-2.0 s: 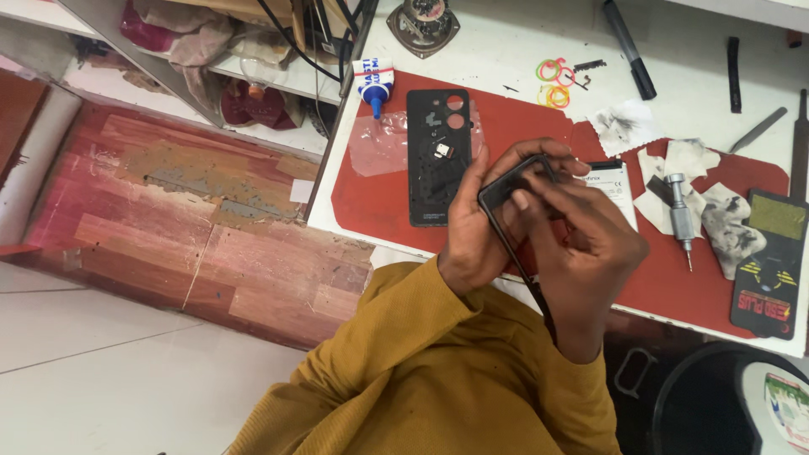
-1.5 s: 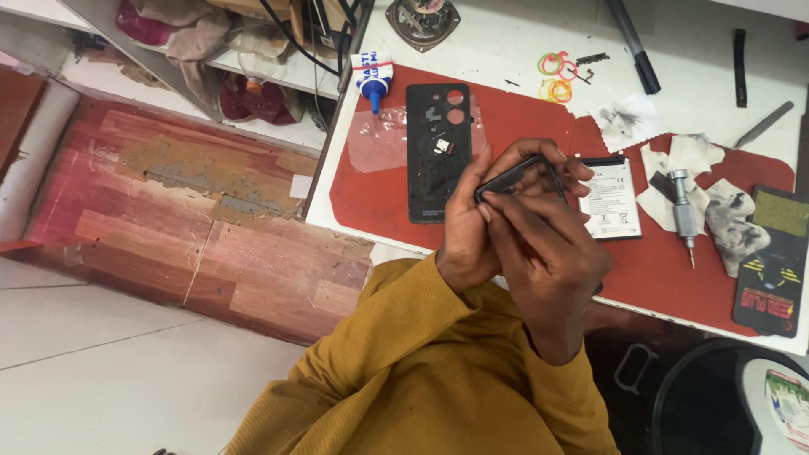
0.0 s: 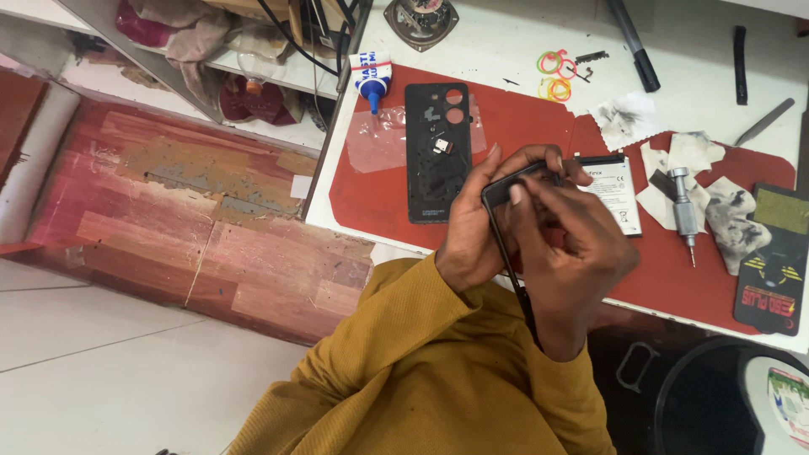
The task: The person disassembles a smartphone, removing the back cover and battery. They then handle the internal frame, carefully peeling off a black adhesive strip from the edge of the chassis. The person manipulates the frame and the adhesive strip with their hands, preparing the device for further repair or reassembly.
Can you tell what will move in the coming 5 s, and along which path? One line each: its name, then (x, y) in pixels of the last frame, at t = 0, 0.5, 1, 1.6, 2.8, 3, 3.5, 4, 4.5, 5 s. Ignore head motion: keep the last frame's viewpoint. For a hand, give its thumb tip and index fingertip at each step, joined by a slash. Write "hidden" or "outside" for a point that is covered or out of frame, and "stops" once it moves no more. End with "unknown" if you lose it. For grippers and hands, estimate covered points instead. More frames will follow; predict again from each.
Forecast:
left hand: (490, 144)/(549, 176) (489, 148)/(547, 177) (496, 150)/(570, 153) (496, 157)/(570, 159) (492, 166)/(561, 158) (492, 169)/(562, 162) (487, 171)/(561, 157) (489, 167)/(566, 159) (491, 170)/(566, 165) (488, 166)/(567, 157)
right hand: (520, 192)/(534, 178) (512, 199)/(521, 187) (551, 175)/(562, 170) (536, 181)/(550, 173) (530, 183)/(543, 174) (541, 179)/(552, 176) (534, 192)/(544, 185) (528, 191)/(543, 177) (545, 182)/(561, 172) (526, 188)/(537, 176)

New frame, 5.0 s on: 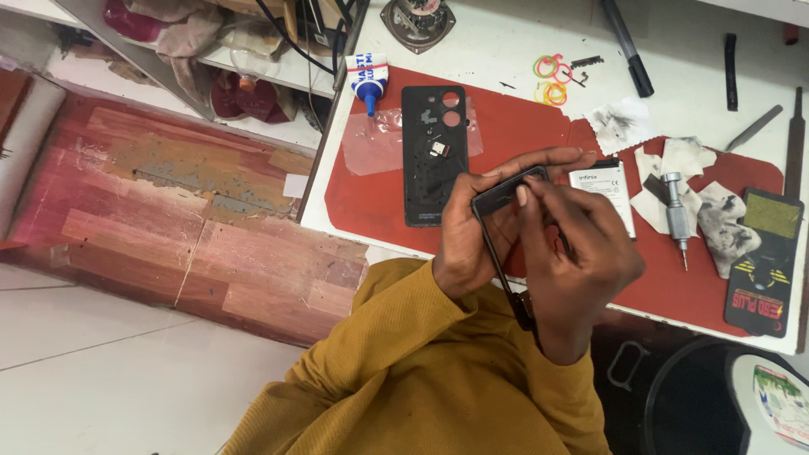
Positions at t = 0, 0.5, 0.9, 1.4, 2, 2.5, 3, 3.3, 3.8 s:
left hand: (487, 167)/(565, 159) (486, 171)/(563, 163) (486, 172)/(564, 162) (486, 170)/(562, 165) (487, 172)/(559, 167) (484, 163)/(554, 167) (482, 165)/(548, 171) (487, 165)/(555, 163) (490, 162)/(560, 165)
right hand: (525, 190)/(536, 178) (524, 188)/(537, 180) (528, 190)/(537, 180) (505, 200)/(514, 191) (525, 191)/(535, 179) (521, 195)/(531, 178) (522, 193)/(532, 180) (505, 202)/(513, 187) (531, 190)/(544, 176)

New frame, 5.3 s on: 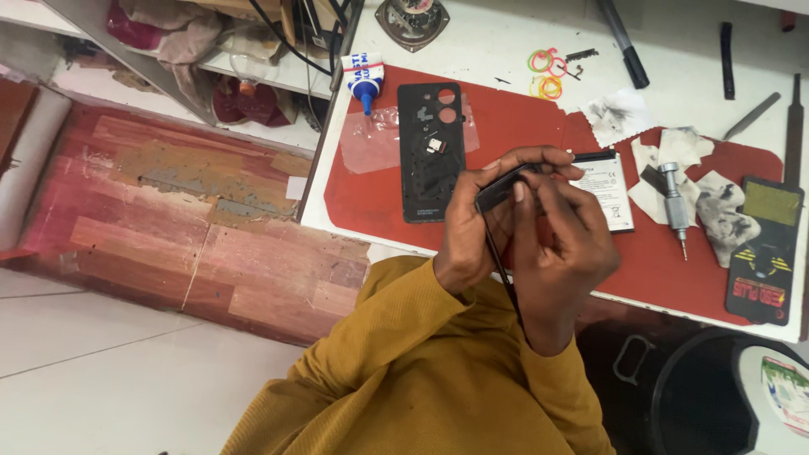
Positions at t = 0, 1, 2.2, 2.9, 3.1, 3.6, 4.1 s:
left hand: (485, 165)/(556, 160) (482, 159)/(554, 168) (485, 151)/(550, 176) (487, 151)/(533, 186) (489, 150)/(528, 182) (487, 153)/(509, 183) (483, 151)/(514, 177)
right hand: (522, 188)/(531, 174) (495, 203)/(502, 191) (502, 199)/(510, 188) (492, 201)/(498, 192) (506, 196)/(515, 184) (493, 198)/(502, 187) (520, 194)/(529, 182)

